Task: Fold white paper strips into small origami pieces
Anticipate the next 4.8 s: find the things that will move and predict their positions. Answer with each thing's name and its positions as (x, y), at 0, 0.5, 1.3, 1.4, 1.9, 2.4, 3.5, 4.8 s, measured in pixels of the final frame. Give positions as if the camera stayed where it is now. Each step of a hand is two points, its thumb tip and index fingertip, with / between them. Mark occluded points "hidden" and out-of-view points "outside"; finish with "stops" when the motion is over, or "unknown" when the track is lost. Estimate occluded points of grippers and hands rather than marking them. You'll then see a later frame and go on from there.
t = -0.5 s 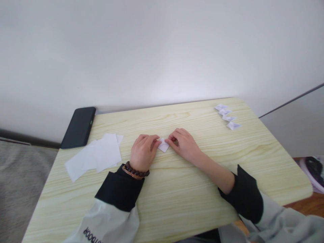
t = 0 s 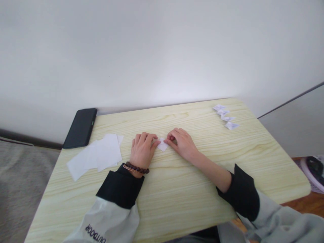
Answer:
left hand: (158, 141)/(157, 139) (158, 142)/(159, 138) (161, 142)/(162, 141) (160, 141)/(160, 137) (162, 146)/(162, 138) (162, 144)/(162, 144) (162, 142)/(161, 148) (163, 145)/(158, 139)
right hand: (164, 140)/(168, 141) (165, 142)/(166, 139) (166, 145)/(166, 148) (167, 144)/(167, 148) (168, 143)/(170, 148) (167, 143)/(168, 147) (166, 145)/(169, 151) (168, 143)/(169, 148)

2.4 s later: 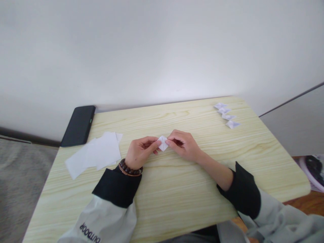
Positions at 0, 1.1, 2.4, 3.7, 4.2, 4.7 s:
left hand: (162, 143)/(162, 142) (162, 141)/(161, 147) (163, 143)/(157, 137) (161, 142)/(158, 148) (162, 143)/(162, 144) (163, 144)/(162, 147)
right hand: (167, 142)/(168, 146) (166, 143)/(169, 150) (168, 141)/(169, 147) (166, 145)/(169, 151) (163, 149)/(168, 153) (166, 144)/(169, 150)

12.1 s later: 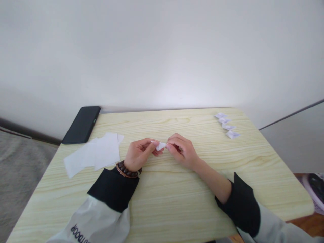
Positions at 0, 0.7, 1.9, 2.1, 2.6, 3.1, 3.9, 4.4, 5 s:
left hand: (161, 143)/(161, 147) (162, 147)/(164, 150) (161, 147)/(165, 151) (161, 147)/(165, 150) (165, 152)/(165, 154) (163, 145)/(166, 147) (165, 148)/(169, 147) stops
right hand: (168, 146)/(167, 150) (167, 151)/(166, 155) (168, 151)/(166, 154) (168, 153)/(166, 154) (167, 155)/(165, 157) (167, 153)/(168, 156) (165, 153)/(168, 155) (164, 152)/(168, 158) (165, 154)/(166, 158)

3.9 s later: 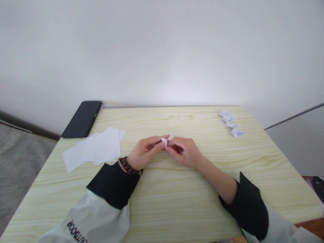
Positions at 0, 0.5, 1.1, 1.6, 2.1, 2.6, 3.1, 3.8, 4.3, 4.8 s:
left hand: (168, 144)/(171, 143) (167, 144)/(171, 145) (167, 144)/(170, 143) (166, 144)/(169, 139) (165, 144)/(168, 141) (165, 145)/(169, 137) (162, 147)/(168, 135) (164, 148)/(168, 140) (164, 148)/(167, 143) (168, 143)/(174, 148)
right hand: (167, 150)/(170, 152) (166, 149)/(169, 154) (167, 150)/(168, 155) (167, 149)/(167, 153) (168, 150)/(168, 153) (169, 148)/(169, 152) (171, 144)/(170, 149) (168, 147)/(170, 151) (169, 146)/(172, 152) (169, 144)/(170, 148)

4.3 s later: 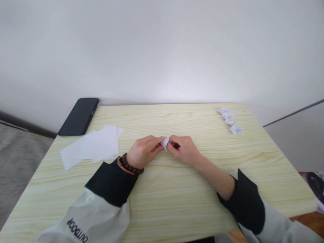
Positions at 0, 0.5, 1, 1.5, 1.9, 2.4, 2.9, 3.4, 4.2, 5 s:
left hand: (163, 145)/(166, 140) (167, 141)/(173, 145) (166, 139)/(171, 143) (168, 145)/(171, 141) (167, 141)/(168, 138) (167, 140)/(166, 137) (164, 136)/(164, 136) (167, 146)/(166, 130) (165, 139)/(165, 133) (167, 140)/(164, 138)
right hand: (167, 144)/(170, 150) (168, 142)/(169, 145) (169, 141)/(170, 145) (168, 142)/(169, 143) (169, 142)/(169, 145) (168, 141)/(169, 138) (170, 142)/(168, 138) (170, 140)/(169, 139) (171, 141)/(165, 142) (169, 143)/(166, 141)

